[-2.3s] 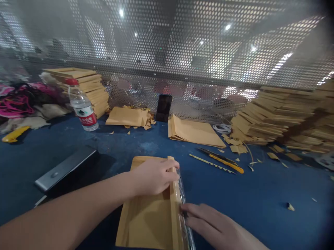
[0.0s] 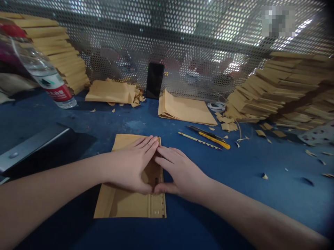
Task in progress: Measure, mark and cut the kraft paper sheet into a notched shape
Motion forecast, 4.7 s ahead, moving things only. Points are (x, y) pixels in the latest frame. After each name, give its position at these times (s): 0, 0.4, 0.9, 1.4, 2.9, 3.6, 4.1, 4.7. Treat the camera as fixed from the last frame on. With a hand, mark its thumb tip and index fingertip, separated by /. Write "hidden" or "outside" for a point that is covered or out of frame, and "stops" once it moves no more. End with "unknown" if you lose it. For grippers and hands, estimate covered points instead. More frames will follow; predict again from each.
yellow utility knife: (211, 138) (211, 138) (211, 138) (206, 133) (167, 137) (172, 130) (172, 153) (189, 234)
left hand: (156, 195)/(159, 142) (156, 204)/(159, 141) (155, 203)/(157, 141) (156, 204)/(158, 141) (156, 206)/(156, 142) (155, 206)/(157, 141) (153, 205)/(159, 146) (152, 203)/(160, 146)
right hand: (152, 193)/(151, 158) (156, 180)/(152, 159) (157, 185)/(155, 155) (203, 135)/(206, 132) (159, 148)/(162, 144) (162, 141)/(163, 137) (159, 165)/(160, 160) (171, 229)/(172, 232)

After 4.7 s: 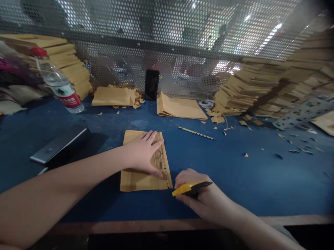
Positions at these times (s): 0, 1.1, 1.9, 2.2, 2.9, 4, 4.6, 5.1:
creased kraft paper sheet: (145, 172) (145, 172) (152, 159) (153, 159) (153, 163) (153, 166) (161, 170) (161, 170)
clear plastic ruler: (161, 160) (140, 161) (140, 162) (150, 160) (162, 148) (161, 152) (169, 149) (171, 149)
yellow utility knife: (191, 188) (200, 128) stops
left hand: (162, 179)/(163, 138) (158, 140)/(158, 133) (155, 138)/(157, 129) (155, 141)/(155, 132) (160, 140)/(152, 131) (157, 137)/(157, 135) (167, 164)/(172, 153) (167, 169)/(174, 156)
right hand: (179, 191)/(180, 192) (201, 129)/(203, 125) (176, 164)/(178, 164) (177, 155)/(173, 154) (176, 168)/(169, 157) (183, 151)/(176, 151) (180, 150)/(176, 151) (202, 128)/(202, 128)

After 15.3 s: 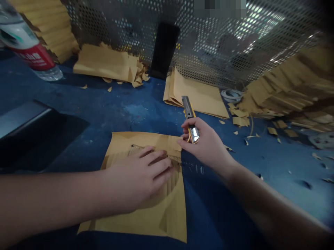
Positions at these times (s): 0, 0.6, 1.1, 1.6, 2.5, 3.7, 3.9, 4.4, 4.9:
clear plastic ruler: (167, 161) (161, 186) (162, 165) (163, 156) stops
left hand: (155, 187)/(173, 170) (154, 188)/(160, 186) (158, 163)/(166, 142) (158, 168)/(167, 139) (154, 171)/(168, 137) (158, 170)/(167, 138) stops

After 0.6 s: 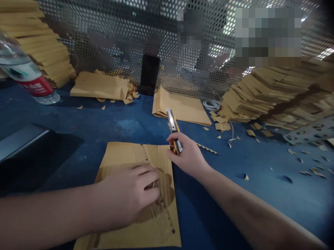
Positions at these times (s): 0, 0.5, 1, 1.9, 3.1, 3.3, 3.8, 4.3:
clear plastic ruler: (154, 194) (154, 174) (155, 165) stops
left hand: (147, 197)/(153, 194) (150, 172)/(156, 151) (150, 177)/(157, 148) (147, 181)/(158, 146) (151, 179)/(157, 148) stops

